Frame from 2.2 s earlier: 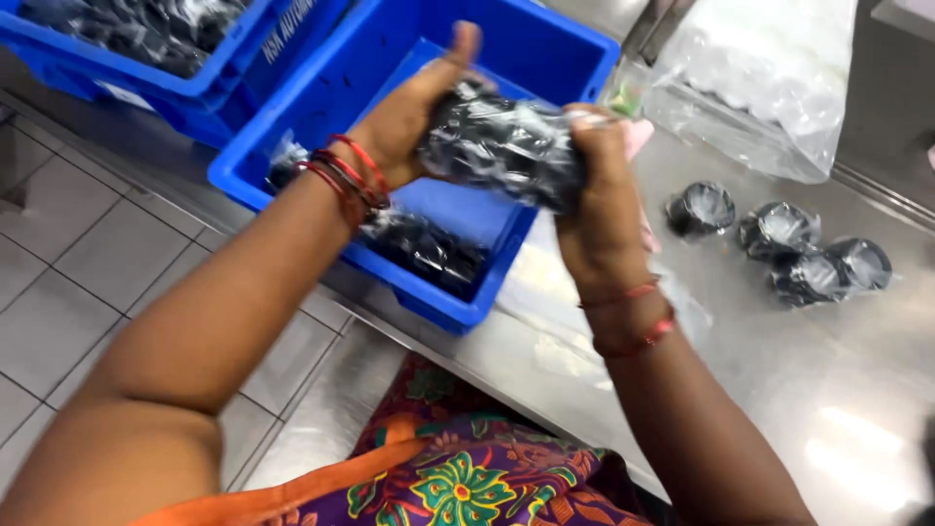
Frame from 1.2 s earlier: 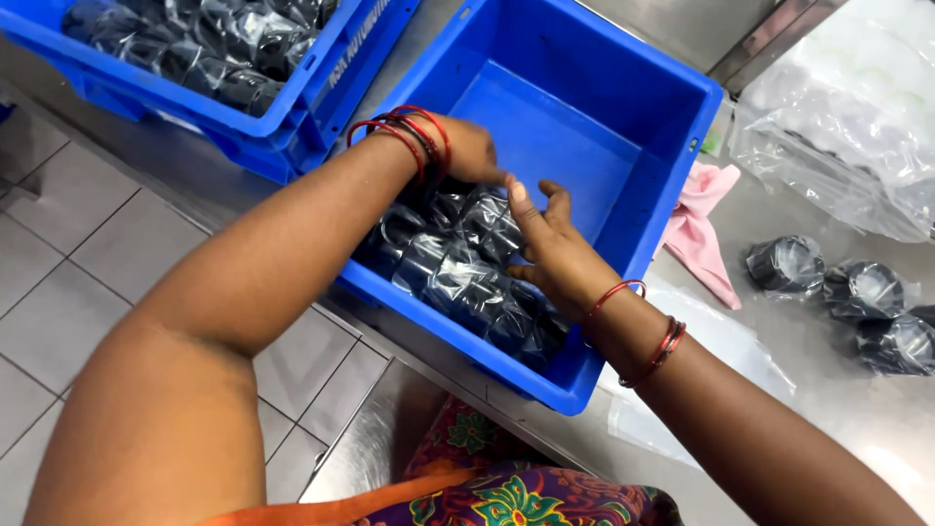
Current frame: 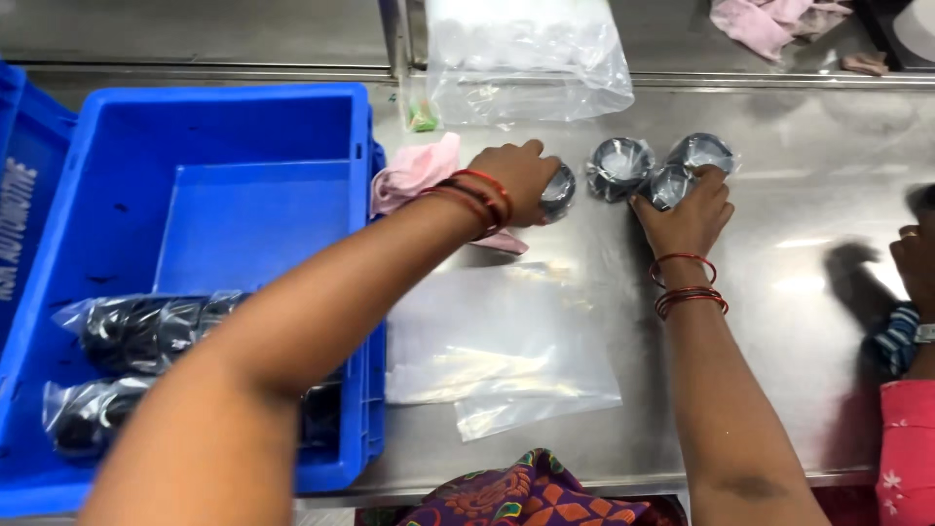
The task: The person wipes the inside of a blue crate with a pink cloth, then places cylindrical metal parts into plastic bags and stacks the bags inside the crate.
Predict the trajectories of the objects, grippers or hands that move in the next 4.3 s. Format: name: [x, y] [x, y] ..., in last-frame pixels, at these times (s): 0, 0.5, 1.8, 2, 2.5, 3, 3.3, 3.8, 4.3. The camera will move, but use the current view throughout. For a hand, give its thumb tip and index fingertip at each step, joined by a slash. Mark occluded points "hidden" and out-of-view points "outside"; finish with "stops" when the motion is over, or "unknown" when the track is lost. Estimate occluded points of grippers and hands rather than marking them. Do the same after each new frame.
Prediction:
bagged black metal ring: [554, 187] [555, 186] [198, 363] [226, 366] [222, 347] [218, 329] hidden hidden hidden
bagged black metal ring: [619, 167] [602, 148] [204, 351] [231, 356] [244, 340] [256, 324] hidden hidden hidden
bagged black metal ring: [671, 187] [609, 133] [200, 339] [234, 348] [237, 324] [293, 318] hidden hidden hidden
pile of clear plastic bags: [500, 348] [500, 348] [500, 348] [500, 348] [500, 348] [500, 348] [500, 348] [471, 337] [471, 336]
left hand: [545, 223]/[551, 177] [549, 216]/[561, 159] [166, 407]/[232, 300] [183, 409]/[254, 331] [247, 385]/[279, 309] [242, 264]/[254, 239] [384, 295]/[398, 251] [415, 302]/[388, 242] [369, 302]/[364, 276]
right hand: [636, 199]/[701, 169] [585, 174]/[616, 108] [180, 414]/[135, 315] [218, 415]/[181, 329] [247, 373]/[245, 329] [506, 249]/[509, 232] [542, 251]/[544, 242] [559, 273]/[546, 260] [545, 303]/[540, 262]

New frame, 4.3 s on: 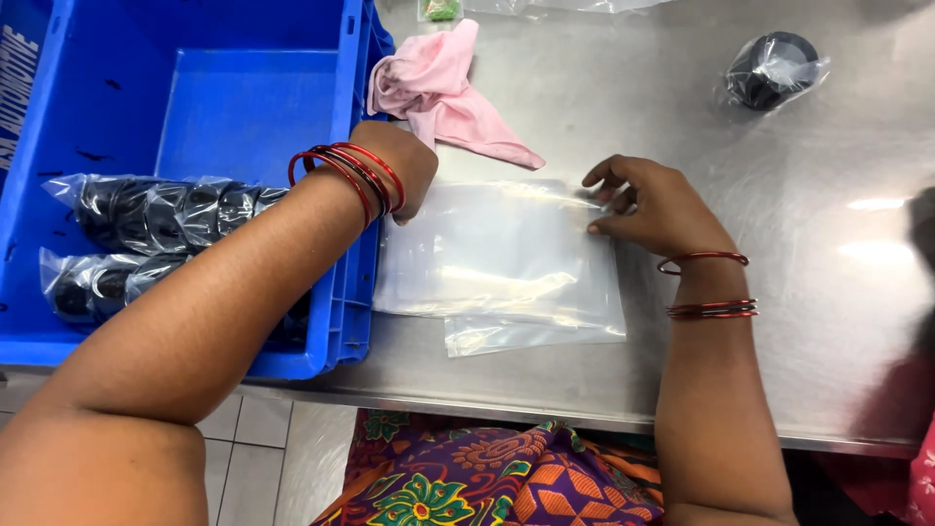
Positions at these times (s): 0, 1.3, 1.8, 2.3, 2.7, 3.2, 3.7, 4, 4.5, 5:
pile of clear plastic bags: [500, 266] [515, 280] [516, 280] [514, 280] [515, 283] stops
left hand: [395, 223]/[392, 196] [423, 214]/[429, 209] [437, 237]/[419, 216] [426, 215]/[422, 216] [421, 223]/[419, 220] [423, 230]/[449, 186] [434, 235]/[452, 204] [449, 231]/[444, 202] [454, 208]/[450, 212] [464, 191]/[456, 194]
right hand: [588, 235]/[587, 188] [576, 239]/[587, 208] [576, 231]/[593, 215] [574, 231]/[593, 217] [578, 243]/[585, 208] [547, 223]/[567, 186] [531, 212]/[548, 198] [531, 206]/[548, 203] [527, 204]/[539, 206] [541, 185]/[542, 211]

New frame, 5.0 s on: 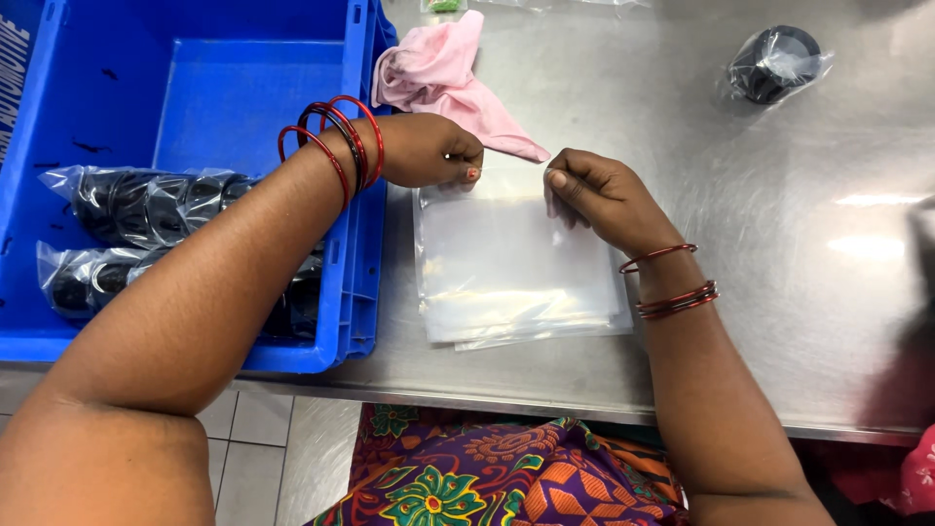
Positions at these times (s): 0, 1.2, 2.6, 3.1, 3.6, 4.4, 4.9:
bagged black metal ring: [776, 63] [776, 63] [560, 154] [113, 100] [167, 162] hidden hidden
blue plastic crate: [184, 153] [184, 153] [184, 153] [240, 192] [262, 190] [250, 154] [250, 154]
left hand: [475, 179]/[465, 183] [474, 197]/[460, 190] [321, 133]/[318, 105] [73, 35]/[113, 64] [69, 32]/[104, 39] [146, 66]/[190, 93] [187, 226]/[195, 183]
right hand: [552, 172]/[553, 199] [534, 202]/[544, 197] [567, 113]/[572, 104] [78, 100]/[115, 64] [133, 128]/[157, 101] [211, 246]/[193, 213] [704, 183]/[794, 128]

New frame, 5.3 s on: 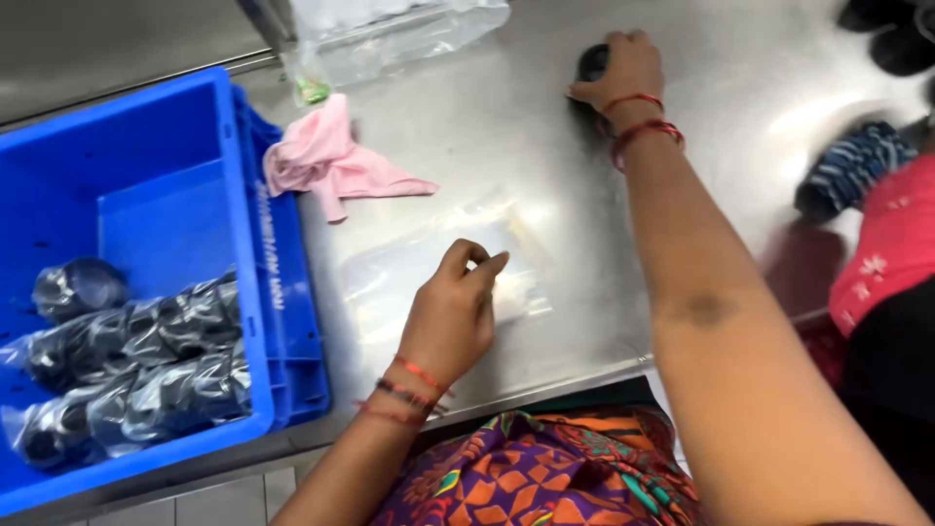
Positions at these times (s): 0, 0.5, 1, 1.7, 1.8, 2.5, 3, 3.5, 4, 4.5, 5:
black metal ring: [595, 66] [631, 207] [617, 254] [556, 280] [568, 276] [562, 275] [491, 142] stops
black metal ring: hidden hidden [601, 62] [601, 62] [601, 62] [601, 62] [601, 62] [575, 104] [570, 245] [518, 263] [515, 248]
small clear plastic bag: hidden hidden [546, 262] [556, 284] [565, 278] [561, 280] [491, 142] stops
left hand: [490, 293]/[506, 266] [532, 253]/[515, 246] [546, 257]/[542, 247] [553, 218]/[551, 215] [545, 222]/[543, 220] [546, 278]/[548, 244] [480, 216]/[469, 211] [532, 248]/[527, 246] [528, 231]/[526, 225] [510, 206]/[509, 200] [509, 252]/[510, 225]
right hand: [568, 95]/[619, 35] [602, 239]/[621, 169] [610, 275]/[625, 203] [537, 303]/[540, 251] [545, 273]/[555, 244] [548, 287]/[573, 265] [585, 186]/[571, 128] [568, 141]/[579, 75] [562, 240]/[570, 216] [521, 295]/[514, 224] [533, 269]/[545, 233]

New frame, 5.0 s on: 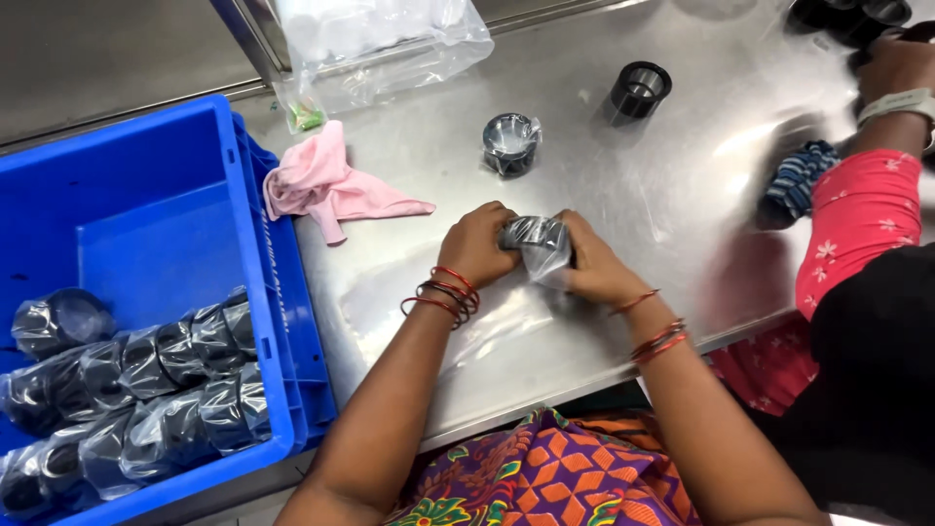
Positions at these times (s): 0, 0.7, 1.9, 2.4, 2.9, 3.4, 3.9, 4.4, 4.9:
black metal ring: [533, 238] [598, 187] [503, 101] stops
black metal ring: [640, 89] [640, 89] [612, 253] [538, 260] [551, 244] [554, 246] [542, 176] [515, 155] [515, 155]
black metal ring: hidden [678, 84] [678, 84] [678, 84] [678, 84] [678, 84] [678, 84] [666, 82] [624, 213]
small clear plastic bag: [539, 248] [598, 187] [503, 101] stops
small clear plastic bag: hidden hidden [542, 238] [565, 252] [552, 254] [553, 246] [542, 176] [515, 155] [515, 155]
left hand: [520, 250]/[519, 225] [519, 253]/[511, 243] [559, 245]/[552, 239] [551, 208]/[547, 203] [538, 259]/[532, 227] [536, 259]/[526, 217] [547, 299]/[546, 284] [544, 294]/[534, 285] [544, 246]/[540, 241]
right hand: [543, 266]/[553, 231] [615, 218]/[607, 186] [625, 267]/[609, 218] [544, 282]/[551, 224] [547, 253]/[564, 237] [566, 250]/[572, 236] [537, 219]/[575, 106] [646, 95]/[694, 53] [615, 245]/[621, 177]

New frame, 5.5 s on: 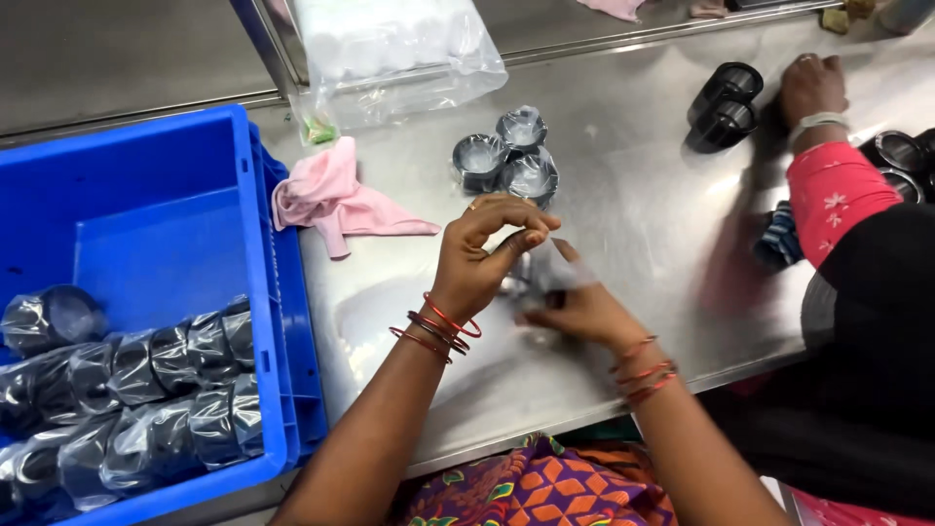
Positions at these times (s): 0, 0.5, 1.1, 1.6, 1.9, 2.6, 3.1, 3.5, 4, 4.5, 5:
black metal ring: [538, 285] [531, 257] [595, 205] [576, 165] stops
black metal ring: [725, 124] [725, 124] [725, 124] [655, 118] [626, 176] [537, 267] [548, 259] [523, 260] [579, 229] [541, 182] [510, 187]
black metal ring: [733, 85] [733, 85] [733, 85] [733, 85] [733, 85] [733, 85] [733, 85] [733, 85] [733, 85] [733, 85] [575, 87]
small clear plastic bag: [546, 270] [534, 262] [596, 205] [576, 165] stops
small clear plastic bag: hidden hidden hidden hidden hidden [549, 280] [544, 269] [530, 266] [580, 228] [542, 182] [510, 187]
left hand: [545, 234]/[541, 228] [514, 273]/[519, 240] [526, 303]/[515, 280] [546, 294]/[526, 279] [544, 281]/[535, 276] [552, 249]/[549, 244] [528, 275]/[518, 234] [518, 266]/[511, 249] [513, 274]/[502, 245] [528, 299]/[525, 289] [542, 295]/[527, 283]
right hand: [531, 303]/[534, 245] [537, 279]/[547, 249] [598, 231]/[602, 200] [629, 139]/[677, 105] [609, 208]/[645, 155] [580, 281]/[557, 237] [530, 260]/[543, 246] [537, 277]/[534, 256] [565, 253]/[607, 197] [541, 226]/[553, 128] [565, 107]/[575, 54]

